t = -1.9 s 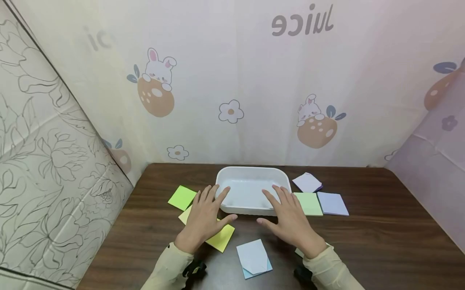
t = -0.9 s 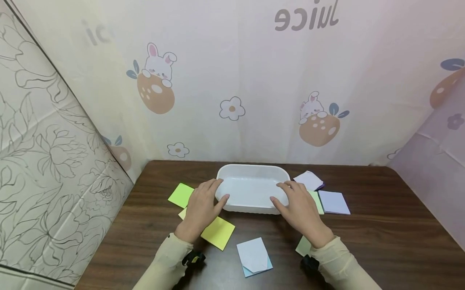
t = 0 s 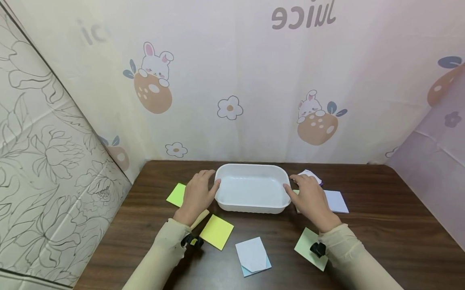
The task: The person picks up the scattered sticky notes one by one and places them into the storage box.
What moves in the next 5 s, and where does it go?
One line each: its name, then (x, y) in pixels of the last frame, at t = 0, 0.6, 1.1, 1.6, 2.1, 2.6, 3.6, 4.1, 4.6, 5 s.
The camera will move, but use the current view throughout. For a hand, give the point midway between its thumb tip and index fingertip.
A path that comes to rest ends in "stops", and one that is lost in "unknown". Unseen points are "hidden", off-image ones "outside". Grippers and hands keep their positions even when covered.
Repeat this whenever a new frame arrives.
left hand: (224, 177) (221, 178) (223, 182) (221, 181) (219, 181) (218, 182) (224, 177) (233, 179) (244, 182) (252, 186)
right hand: (295, 182) (297, 185) (295, 190) (295, 192) (292, 193) (292, 194) (292, 185) (297, 184) (300, 184) (305, 182)

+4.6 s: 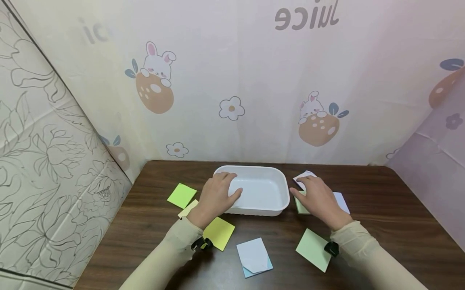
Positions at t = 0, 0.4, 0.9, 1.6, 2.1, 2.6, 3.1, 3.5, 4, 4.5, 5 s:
left hand: (245, 183) (253, 186) (264, 190) (278, 197) (285, 203) (296, 205) (301, 205) (304, 203) (302, 201) (304, 199) (305, 196)
right hand: (302, 185) (307, 183) (312, 181) (319, 177) (322, 179) (321, 179) (321, 182) (321, 182) (322, 181) (323, 173) (324, 170)

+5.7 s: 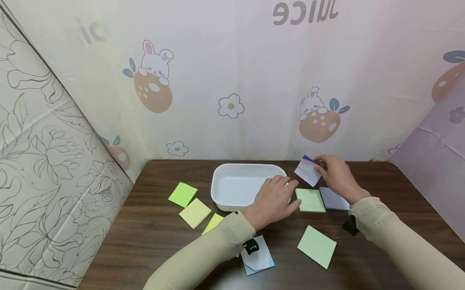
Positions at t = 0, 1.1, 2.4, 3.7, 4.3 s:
purple sticky note pad with white backing: (309, 171) (300, 165) (284, 173) (274, 187) (272, 191)
left hand: (305, 193) (295, 185) (282, 185) (274, 190) (271, 190)
right hand: (323, 165) (315, 159) (296, 168) (283, 180) (280, 183)

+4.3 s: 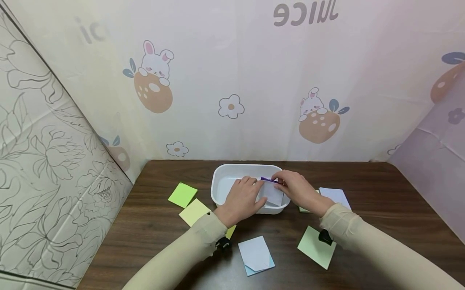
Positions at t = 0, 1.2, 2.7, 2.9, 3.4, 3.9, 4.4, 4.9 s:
left hand: (272, 191) (267, 192) (267, 192) (266, 193) (258, 189) (252, 188) (246, 187) (240, 188)
right hand: (280, 184) (280, 187) (276, 188) (276, 189) (274, 193) (268, 195) (263, 197) (258, 201)

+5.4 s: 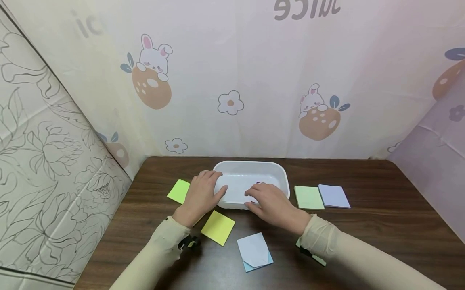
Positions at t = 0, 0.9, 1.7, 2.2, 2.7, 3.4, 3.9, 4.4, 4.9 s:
left hand: (230, 182) (217, 183) (206, 183) (195, 183) (188, 186) (189, 190) (188, 188) (185, 184) (181, 182)
right hand: (252, 201) (240, 208) (232, 217) (227, 222) (222, 228) (219, 229) (218, 228) (213, 230) (211, 227)

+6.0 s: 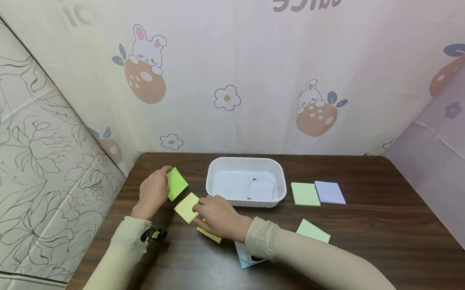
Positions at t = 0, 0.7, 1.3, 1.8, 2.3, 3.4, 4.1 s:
neon green sticky note pad: (175, 184) (176, 179) (179, 175) (184, 172) (191, 171) (202, 171) (209, 172)
left hand: (174, 172) (173, 167) (177, 163) (183, 160) (188, 158) (201, 158) (209, 160)
right hand: (201, 218) (198, 216) (202, 212) (204, 209) (205, 208) (214, 206) (220, 202)

